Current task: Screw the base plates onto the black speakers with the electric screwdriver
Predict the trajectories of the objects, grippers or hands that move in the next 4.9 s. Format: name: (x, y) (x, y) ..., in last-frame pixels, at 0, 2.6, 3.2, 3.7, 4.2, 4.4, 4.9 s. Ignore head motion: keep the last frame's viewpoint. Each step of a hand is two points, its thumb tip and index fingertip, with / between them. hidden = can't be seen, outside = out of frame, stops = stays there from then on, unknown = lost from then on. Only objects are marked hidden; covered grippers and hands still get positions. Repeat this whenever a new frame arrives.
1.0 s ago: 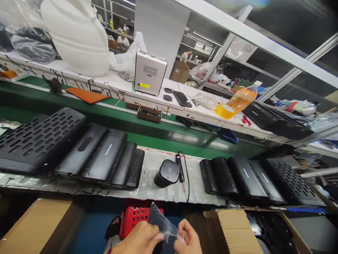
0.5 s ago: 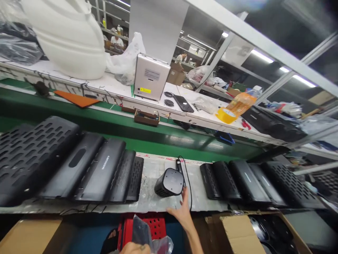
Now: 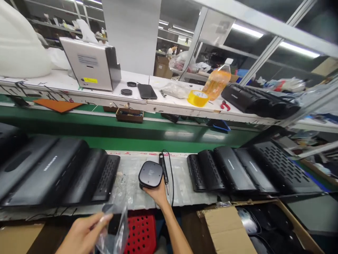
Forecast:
clear plastic bag of black screws: (114, 229) (132, 185) (131, 181) (130, 184) (133, 181) (133, 180) (128, 186)
black speaker with base plate: (151, 176) (167, 176) stops
left hand: (113, 214)/(103, 235) (127, 178)/(129, 178) (131, 176)/(129, 177) (132, 169)/(131, 169) (129, 166)/(129, 167) (128, 176)/(125, 174) (123, 182)/(126, 181)
right hand: (150, 180)/(155, 171) (138, 175)/(143, 173) (133, 163)/(137, 166) unknown

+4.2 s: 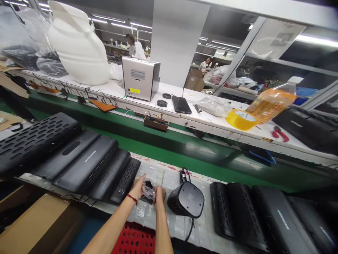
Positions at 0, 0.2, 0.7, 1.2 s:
clear plastic bag of black screws: (148, 191) (149, 190) (143, 195) (145, 190)
left hand: (148, 174)/(147, 175) (146, 184)/(143, 181) (140, 189)/(142, 189) (144, 193)/(142, 189)
right hand: (155, 184)/(157, 189) (153, 184)/(158, 180) (155, 163)/(158, 167) (145, 196)/(150, 201)

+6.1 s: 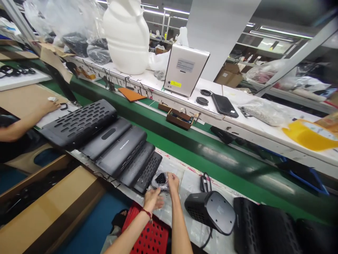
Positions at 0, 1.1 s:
left hand: (161, 187)/(161, 187) (165, 184)/(165, 179)

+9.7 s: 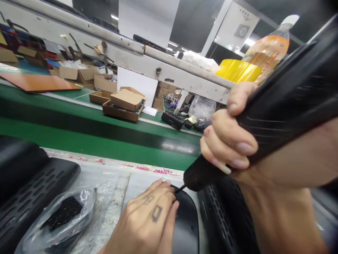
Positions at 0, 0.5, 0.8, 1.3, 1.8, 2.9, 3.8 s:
black electric screwdriver: (269, 116) (288, 95) hidden hidden hidden hidden hidden
left hand: (170, 201)/(180, 196) (168, 206)/(178, 207) (167, 203)/(179, 201) (104, 204)/(108, 206) (82, 197)/(87, 198) (227, 207)/(204, 207) (238, 244)/(195, 202)

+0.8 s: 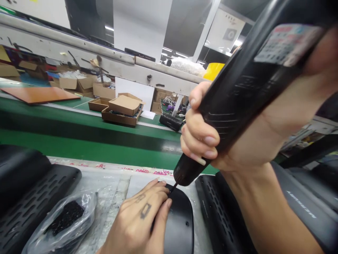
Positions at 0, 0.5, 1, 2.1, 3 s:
black electric screwdriver: (246, 95) (243, 115) hidden hidden (248, 96)
left hand: (161, 198)/(172, 194) (104, 202)/(108, 204) (84, 198)/(88, 200) (215, 197)/(195, 199) (219, 225)/(186, 194)

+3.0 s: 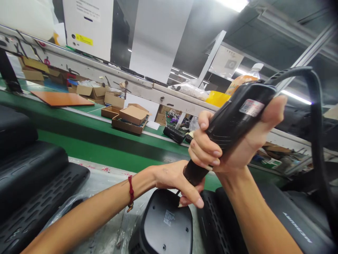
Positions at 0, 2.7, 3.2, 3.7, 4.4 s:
black electric screwdriver: (230, 127) hidden (234, 129) (226, 128) (212, 127)
left hand: (214, 219)/(188, 196) (171, 221)/(173, 191) stops

